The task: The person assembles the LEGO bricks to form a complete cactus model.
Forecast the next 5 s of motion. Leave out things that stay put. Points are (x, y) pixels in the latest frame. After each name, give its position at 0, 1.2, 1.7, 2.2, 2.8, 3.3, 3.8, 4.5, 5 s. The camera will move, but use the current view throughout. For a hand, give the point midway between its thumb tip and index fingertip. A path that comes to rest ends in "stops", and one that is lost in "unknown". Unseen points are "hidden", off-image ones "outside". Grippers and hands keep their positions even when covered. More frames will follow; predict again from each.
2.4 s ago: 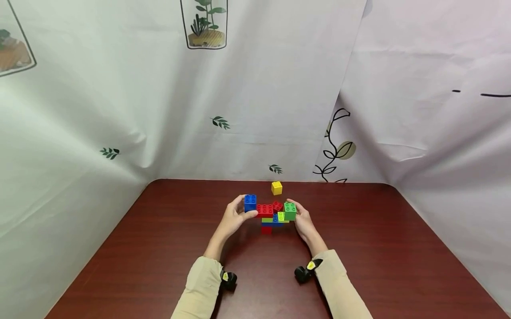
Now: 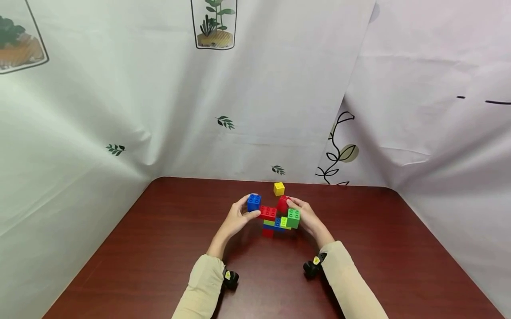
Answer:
red square LEGO brick: (283, 205) (276, 199) (273, 204) stops
right hand: (285, 200) (275, 196) (271, 201) (270, 202) stops

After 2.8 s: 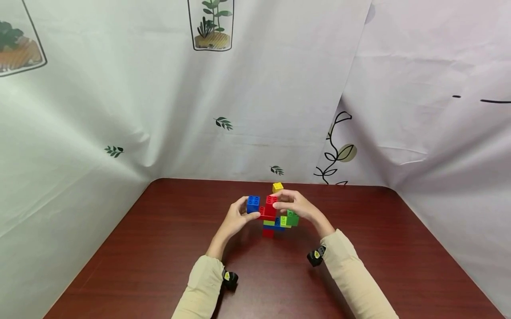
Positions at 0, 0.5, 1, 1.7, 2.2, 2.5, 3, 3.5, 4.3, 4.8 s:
right hand: (269, 203) (269, 205) (268, 205) (268, 206) (268, 205) (269, 205) (269, 204) (268, 206) (289, 184) (286, 189)

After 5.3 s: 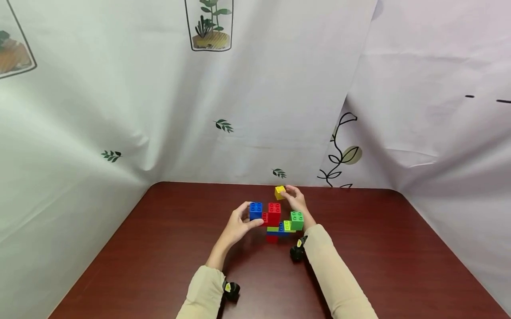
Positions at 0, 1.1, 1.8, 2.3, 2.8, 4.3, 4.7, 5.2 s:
yellow square LEGO brick: (279, 192) (280, 192) (280, 194) (281, 196) (283, 198) (292, 205) (291, 201) (289, 197)
right hand: (283, 190) (278, 190) (279, 194) (278, 195) (279, 198) (291, 202) (290, 198) (288, 192)

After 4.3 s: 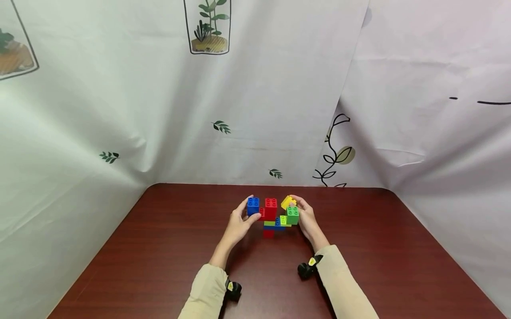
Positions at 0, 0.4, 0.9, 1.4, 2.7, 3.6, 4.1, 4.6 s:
yellow square LEGO brick: (288, 203) (287, 199) (285, 194) (283, 193) (273, 196) stops
right hand: (287, 201) (287, 197) (285, 190) (281, 189) (267, 194) stops

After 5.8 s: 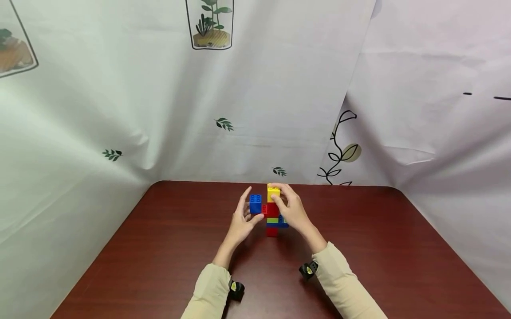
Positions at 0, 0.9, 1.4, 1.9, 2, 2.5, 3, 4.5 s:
left hand: (254, 202) (257, 208) (259, 209) (260, 210) (259, 210) (258, 211) (258, 212) (253, 210)
right hand: (267, 192) (273, 190) (275, 190) (278, 191) (280, 192) (283, 211) (284, 214) (289, 220)

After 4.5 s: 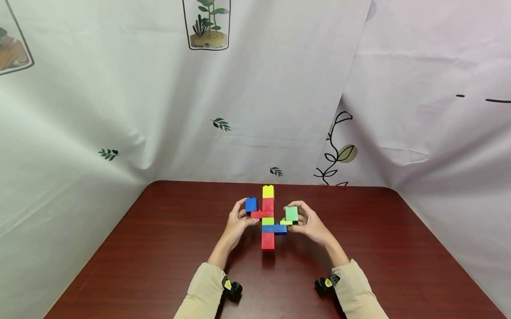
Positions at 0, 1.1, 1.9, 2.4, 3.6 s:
yellow square LEGO brick: (268, 191) (268, 196) (268, 200) (268, 202) (269, 207)

